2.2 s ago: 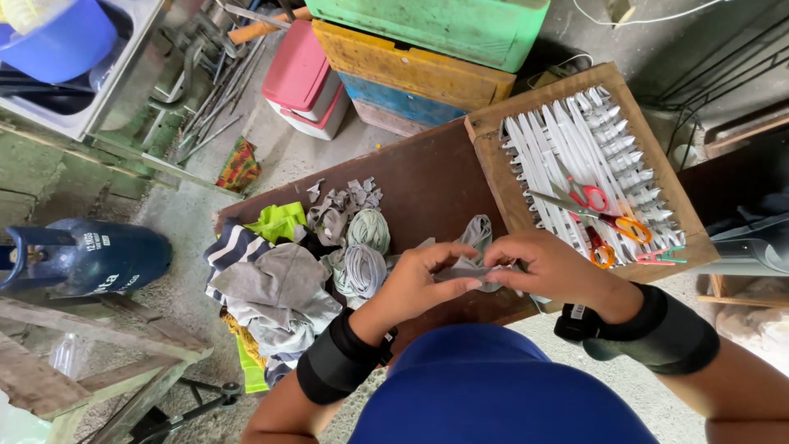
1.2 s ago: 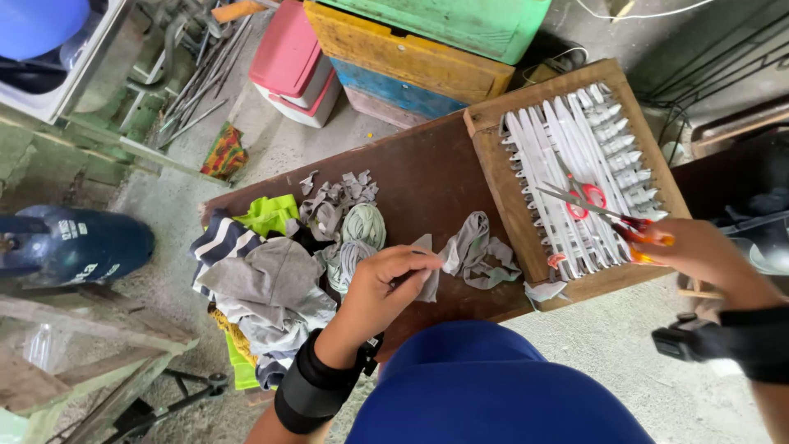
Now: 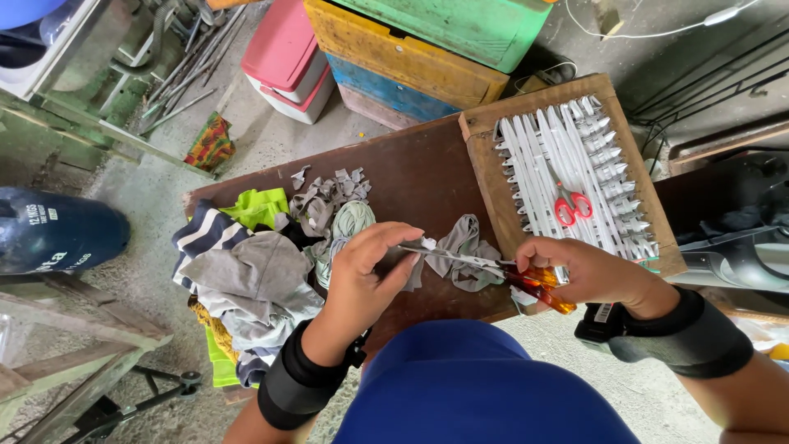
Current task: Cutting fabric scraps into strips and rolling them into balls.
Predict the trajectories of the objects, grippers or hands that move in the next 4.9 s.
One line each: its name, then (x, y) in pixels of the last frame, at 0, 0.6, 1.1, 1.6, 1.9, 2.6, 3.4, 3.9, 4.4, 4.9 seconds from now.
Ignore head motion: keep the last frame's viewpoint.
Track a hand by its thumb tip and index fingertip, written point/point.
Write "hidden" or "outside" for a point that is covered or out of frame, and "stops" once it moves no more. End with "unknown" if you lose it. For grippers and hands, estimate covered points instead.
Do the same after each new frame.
orange-handled scissors: (505, 270) (505, 284) (506, 291) (499, 295) (497, 294) (506, 256) (572, 198) (620, 205) stops
wide gray fabric strip: (411, 261) (401, 267) (413, 279) (419, 290) (421, 292) (418, 271) (428, 255) (447, 237) (432, 242) (418, 260)
left hand: (412, 258)/(416, 233) (419, 280)/(421, 257) (427, 287)/(430, 275) (435, 302)/(441, 282) (441, 303)/(450, 284) (433, 267)/(432, 270) (418, 224)/(442, 213) (377, 244)/(401, 242) (354, 254)/(410, 224) (436, 290)/(431, 274)
right hand: (536, 312)/(520, 276) (542, 306)/(516, 276) (544, 325)/(503, 280) (540, 325)/(500, 286) (537, 332)/(495, 285) (539, 286)/(510, 255) (558, 229)/(562, 206) (506, 215)/(507, 209) (476, 243)/(480, 238) (430, 257)/(423, 249)

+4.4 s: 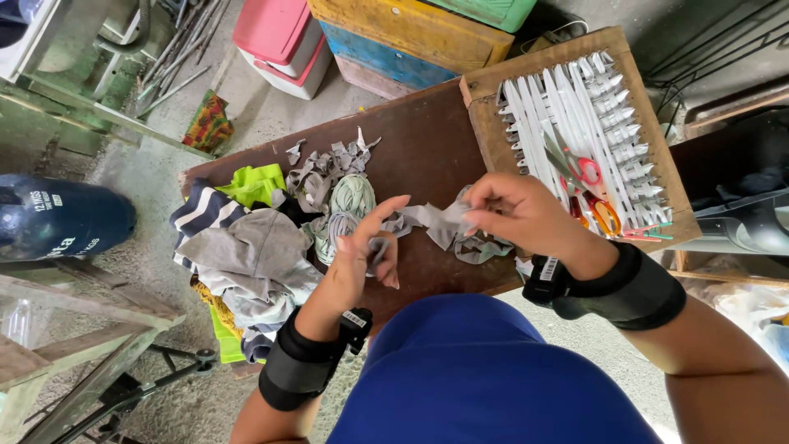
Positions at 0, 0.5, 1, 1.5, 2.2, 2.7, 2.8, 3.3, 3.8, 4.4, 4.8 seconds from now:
wide gray fabric strip: (427, 221) (412, 239) (393, 232) (394, 228) (327, 188) (406, 198) (416, 202) (419, 218) (428, 230) (407, 184) (405, 179)
long gray fabric strip: (478, 245) (478, 245) (460, 223) (449, 223) (429, 204) (453, 226) (449, 222) (420, 252) (415, 258) (420, 227) (412, 238)
left hand: (343, 236)/(403, 202) (433, 270)/(426, 253) (396, 252)/(403, 265) (396, 246)/(399, 248) (352, 201)/(342, 205) (405, 211)/(408, 232) (415, 215)/(421, 231) (420, 227)/(424, 217) (417, 232)/(425, 218) (400, 188)/(404, 178) (409, 193)/(396, 158)
right hand: (473, 220)/(477, 214) (425, 236)/(417, 228) (485, 235)/(480, 233) (483, 237)/(473, 231) (524, 217)/(492, 186) (513, 188)/(491, 177) (485, 190)/(471, 193) (447, 216)/(439, 216) (438, 225)/(430, 227) (450, 182)/(440, 183) (429, 192)/(415, 186)

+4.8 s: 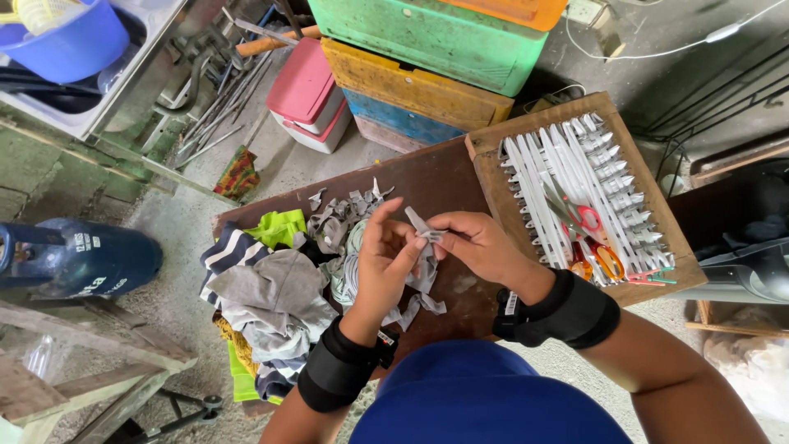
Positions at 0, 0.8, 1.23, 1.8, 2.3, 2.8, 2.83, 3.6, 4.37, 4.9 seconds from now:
wide gray fabric strip: (418, 226) (426, 250) (438, 256) (414, 240) (412, 242) (431, 259) (431, 259) (425, 257) (431, 253) (423, 272)
long gray fabric strip: (422, 279) (421, 286) (426, 302) (422, 285) (421, 285) (419, 303) stops
left hand: (421, 239)/(411, 207) (431, 256)/(433, 249) (437, 272)/(442, 262) (423, 243)/(412, 240) (420, 243)/(411, 239) (435, 273)/(433, 262) (436, 273)/(436, 262) (446, 257)/(442, 241) (439, 252)/(433, 246) (420, 250)/(427, 235)
right hand: (440, 238)/(427, 232) (444, 246)/(449, 241) (445, 222)/(455, 239) (471, 252)/(459, 244) (439, 258)/(441, 248) (452, 257)/(452, 261) (452, 259)/(451, 262) (450, 262)/(453, 252) (446, 248)/(453, 246) (432, 249)/(445, 251)

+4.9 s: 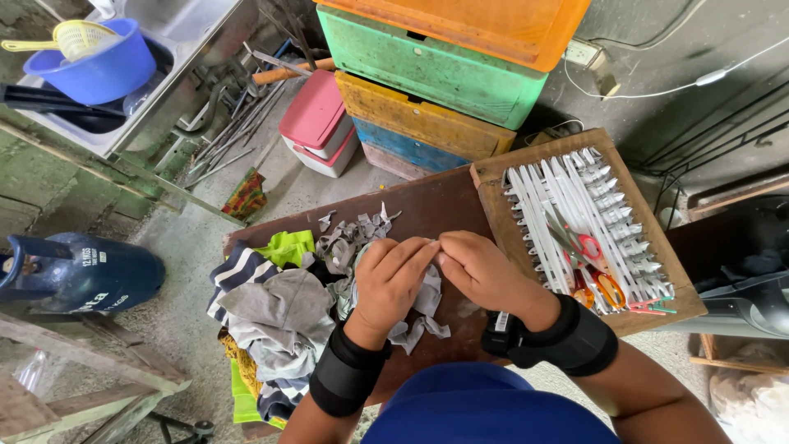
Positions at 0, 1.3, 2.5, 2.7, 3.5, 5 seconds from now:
wide gray fabric strip: (429, 279) (436, 251) (438, 280) (443, 279) (451, 281) (460, 277)
long gray fabric strip: (424, 308) (424, 309) (430, 308) (431, 309) (509, 282) (432, 312)
left hand: (426, 258)/(434, 242) (444, 259)/(436, 249) (438, 274)/(444, 260) (439, 274)/(439, 266) (437, 286)/(428, 283) (467, 290)/(472, 273)
right hand: (438, 257)/(450, 260) (455, 258)/(452, 254) (471, 284)/(470, 270) (478, 281)/(479, 271) (546, 293)/(546, 286) (585, 297)/(595, 299)

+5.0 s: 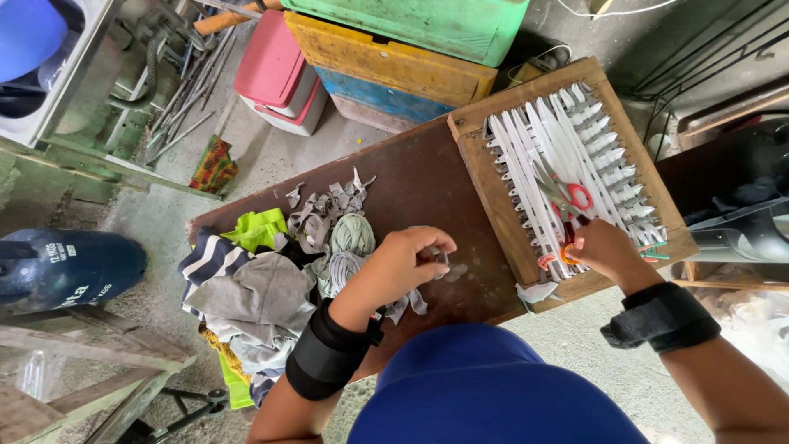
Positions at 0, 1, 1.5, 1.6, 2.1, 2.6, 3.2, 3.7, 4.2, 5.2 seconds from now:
orange-handled scissors: (567, 211) (531, 203) (424, 219) (429, 213) (412, 210) (424, 197) (507, 245) (490, 266) (481, 279) (447, 217)
wide gray fabric strip: (436, 258) (441, 253) (422, 260) (421, 260) (419, 266) (425, 271) (405, 277) (415, 292) (416, 296) (428, 248)
long gray fabric strip: (411, 298) (408, 296) (406, 299) (404, 302) (403, 308) (406, 308) (400, 310) (404, 315) (400, 319) (408, 298)
left hand: (445, 271)/(448, 252) (444, 258)/(440, 217) (423, 259)/(414, 243) (421, 261)/(411, 249) (429, 270)/(441, 257) (429, 269)/(439, 251) (407, 280)/(417, 250) (420, 296)/(432, 265) (421, 299)/(434, 266) (424, 259)/(429, 224)
right hand: (568, 252)/(578, 252) (539, 251)/(528, 195) (439, 249)/(426, 208) (442, 244)/(430, 199) (433, 236)/(422, 195) (438, 231)/(428, 188) (567, 257)/(515, 227) (528, 291)/(487, 255) (520, 310)/(479, 271) (451, 258)/(438, 203)

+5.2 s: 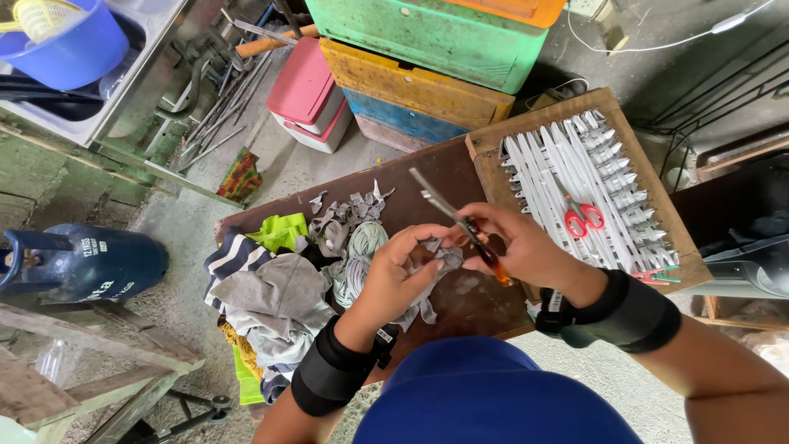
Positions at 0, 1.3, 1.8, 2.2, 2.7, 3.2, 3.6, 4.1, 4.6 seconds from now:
orange-handled scissors: (464, 224) (452, 228) (450, 229) (516, 244) (516, 275) (502, 280) (495, 282) (583, 208) (597, 229)
wide gray fabric strip: (444, 257) (436, 246) (448, 271) (422, 267) (429, 280) (433, 291) (430, 290) (387, 258) (406, 242)
long gray fabric strip: (422, 302) (420, 302) (417, 315) (418, 305) (423, 311) (422, 313) (423, 314) (417, 284) (420, 289)
left hand: (439, 266)/(447, 233) (435, 253)/(436, 229) (443, 281)/(445, 273) (421, 267)/(427, 252) (441, 278)/(448, 260) (443, 287)/(452, 269) (443, 290)/(451, 272) (370, 244)/(373, 207) (407, 277)/(408, 238)
right hand: (465, 268)/(456, 214) (457, 258)/(449, 219) (456, 251)/(449, 218) (531, 285)/(517, 235) (539, 315)/(510, 272) (523, 318)/(501, 273) (516, 319)/(492, 276) (586, 254)/(588, 213) (606, 272)/(628, 252)

